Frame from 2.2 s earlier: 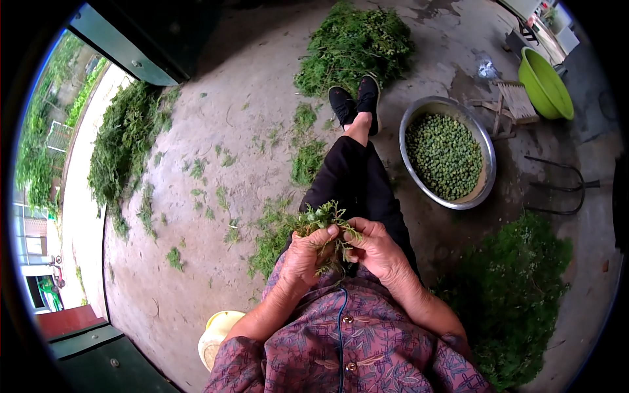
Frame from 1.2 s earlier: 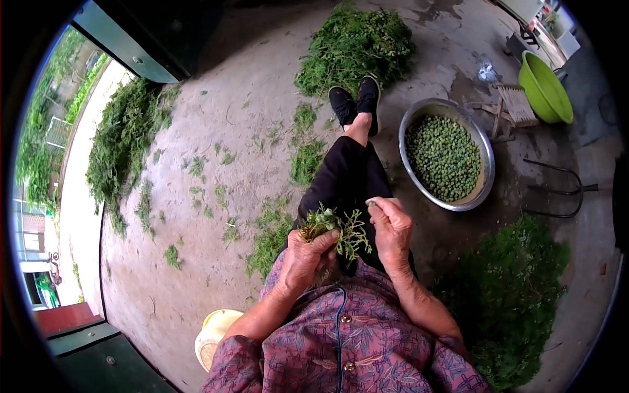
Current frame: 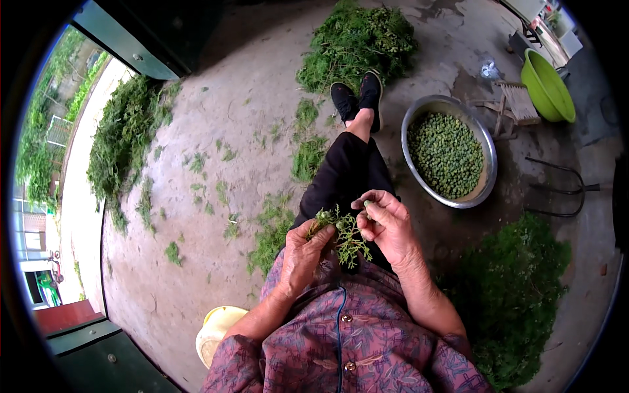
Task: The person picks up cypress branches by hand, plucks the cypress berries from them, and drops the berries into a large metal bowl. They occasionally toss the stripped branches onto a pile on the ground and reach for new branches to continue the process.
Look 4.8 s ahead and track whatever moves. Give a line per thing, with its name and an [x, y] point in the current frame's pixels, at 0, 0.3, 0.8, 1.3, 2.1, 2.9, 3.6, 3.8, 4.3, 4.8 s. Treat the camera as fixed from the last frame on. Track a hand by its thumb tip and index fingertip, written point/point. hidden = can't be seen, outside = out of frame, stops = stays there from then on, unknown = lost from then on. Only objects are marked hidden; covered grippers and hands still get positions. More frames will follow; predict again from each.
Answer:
leafy cypress sprig: [342, 236] [340, 235] [343, 239] [347, 246] [349, 249] [348, 252] [258, 219] [271, 251] hidden hidden
handful of green cypress berries: [368, 207] [361, 223] [376, 228] [376, 223] [387, 220] [403, 226] hidden hidden hidden hidden
left hand: [332, 229]/[337, 232] [332, 225]/[335, 232] [334, 239]/[330, 233] [337, 240]/[336, 233] [338, 237]/[342, 235] [339, 246]/[341, 242] [254, 229]/[260, 226] [271, 258]/[272, 258] [78, 235]/[77, 225] [280, 241]/[284, 236]
right hand: [374, 199]/[366, 200] [344, 231]/[349, 215] [370, 212]/[363, 208] [370, 205]/[363, 211] [383, 204]/[377, 203] [393, 207]/[391, 205] [476, 165]/[471, 163] [402, 182]/[398, 179] [364, 211]/[360, 205] [377, 207]/[374, 203]

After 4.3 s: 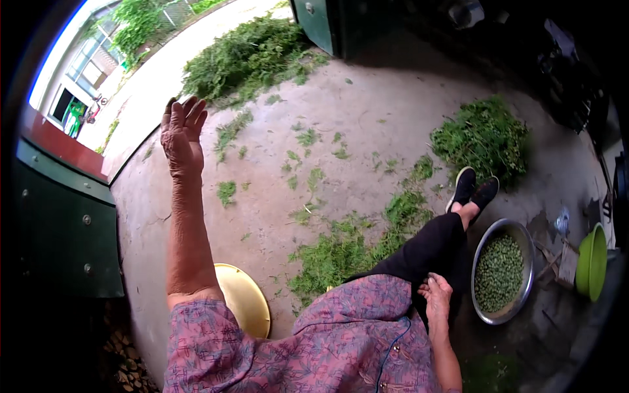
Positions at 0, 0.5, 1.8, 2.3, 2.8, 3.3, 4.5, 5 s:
left hand: [175, 106]/[179, 97] [353, 259]/[355, 256] [313, 266]/[314, 260] [366, 157]/[364, 147] [426, 148]/[426, 148] [429, 150]/[427, 152] [418, 281]/[416, 282] [415, 283]/[412, 286]
right hand: [431, 279]/[429, 273] [442, 282]/[440, 277] [437, 279]/[435, 273] [395, 288]/[392, 286] [412, 269]/[411, 270] [413, 269]/[414, 270] [420, 280]/[426, 274] [432, 287]/[433, 279]

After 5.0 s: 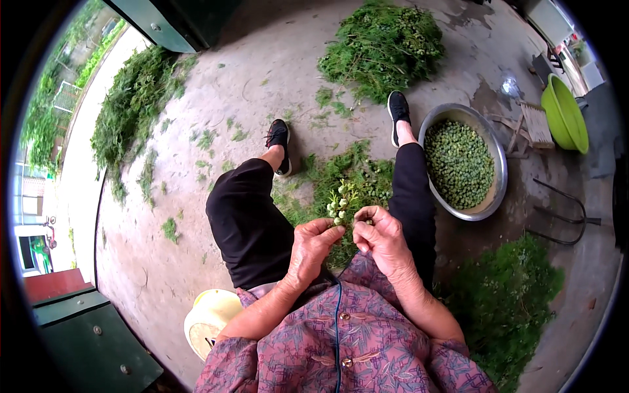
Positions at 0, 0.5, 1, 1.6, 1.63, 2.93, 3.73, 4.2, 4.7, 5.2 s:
small cypress sprig with berries: [340, 204] [342, 209] [349, 212] [346, 214] [346, 214] [346, 215] [350, 223] [353, 232] [358, 248] hidden
left hand: [341, 229]/[342, 233] [338, 231]/[340, 236] [343, 231]/[343, 236] [339, 233]/[339, 224] [339, 235]/[339, 223] [336, 227]/[338, 225] [339, 234]/[338, 233] [345, 240]/[341, 237] [348, 249]/[350, 242] [164, 152]/[164, 146]
right hand: [358, 226]/[358, 217] [350, 226]/[345, 224] [348, 224]/[347, 225] [338, 231]/[347, 219] [338, 230]/[349, 217] [367, 215]/[361, 213] [375, 212]/[371, 209] [362, 218]/[361, 220] [503, 179]/[493, 169] [437, 175]/[432, 173]

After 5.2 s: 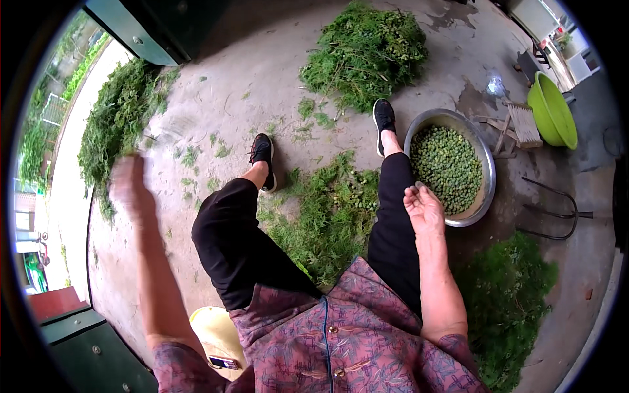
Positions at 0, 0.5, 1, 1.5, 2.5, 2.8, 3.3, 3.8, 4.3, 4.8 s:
feathery cypress branch: hidden hidden [349, 195] [326, 169] [306, 224] [304, 228] [311, 237] [311, 238] [313, 242] [318, 240]
left hand: [142, 181]/[142, 174] [248, 143]/[252, 139] [262, 125]/[267, 123] [296, 170]/[301, 178] [321, 246]/[315, 244] [330, 254]/[325, 259] [327, 254]/[325, 260] [332, 261]/[331, 260] stops
right hand: [421, 185]/[416, 183] [351, 215]/[350, 216] [353, 197]/[359, 186] [346, 187]/[347, 170] [339, 224]/[340, 217] [330, 242]/[335, 233] [354, 234]/[348, 226] [333, 249]/[337, 238] [339, 245]/[335, 246] [337, 243]/[334, 244]

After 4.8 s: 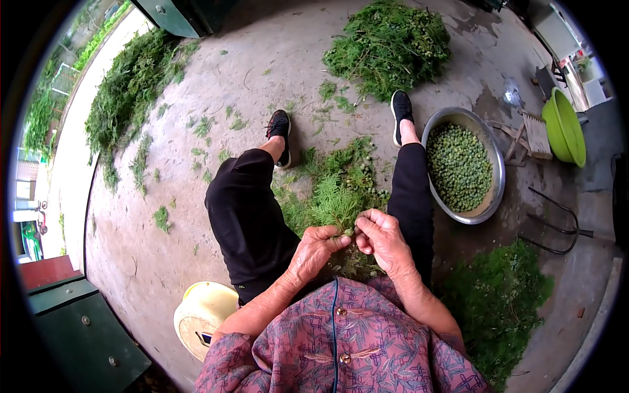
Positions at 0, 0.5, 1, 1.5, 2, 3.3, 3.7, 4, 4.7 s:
feathery cypress branch: [338, 216] [338, 216] [339, 215] [336, 227] [324, 221] [326, 229] [323, 221] [321, 217] [324, 225]
left hand: [348, 239]/[348, 242] [347, 239]/[343, 246] [347, 241]/[341, 249] [338, 231]/[341, 235] [340, 234]/[338, 237] [336, 234]/[337, 230] [343, 234]/[342, 233] stops
right hand: [358, 220]/[353, 222] [357, 227]/[351, 223] [347, 228]/[346, 225] [381, 209]/[380, 207] [349, 228]/[347, 226] [355, 225]/[352, 219] [357, 228]/[353, 221] [361, 221]/[359, 218] [367, 223]/[362, 222]

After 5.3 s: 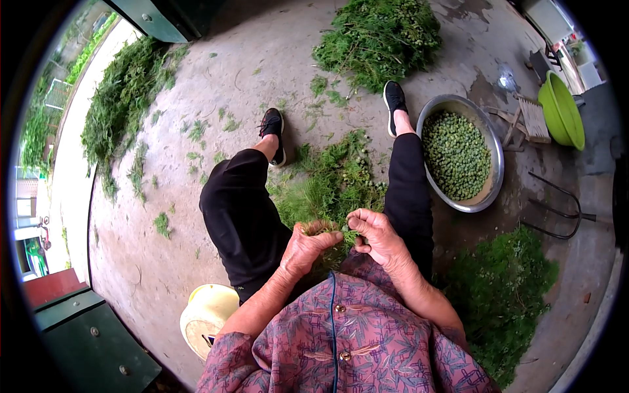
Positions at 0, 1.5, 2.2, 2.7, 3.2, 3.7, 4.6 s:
feathery cypress branch: [322, 222] [326, 227] [321, 219] [328, 211] [318, 217] [327, 184] hidden
left hand: [341, 236]/[339, 226] [335, 228]/[335, 222] [336, 227]/[333, 222] [344, 234]/[343, 229] [314, 194]/[318, 193] [335, 191]/[336, 191] [245, 107]/[251, 106]
right hand: [350, 221]/[349, 221] [361, 212]/[356, 214] [347, 226]/[348, 218] [363, 209]/[361, 209] [493, 163]/[487, 157] [451, 159]/[445, 156] [366, 210]/[367, 208]

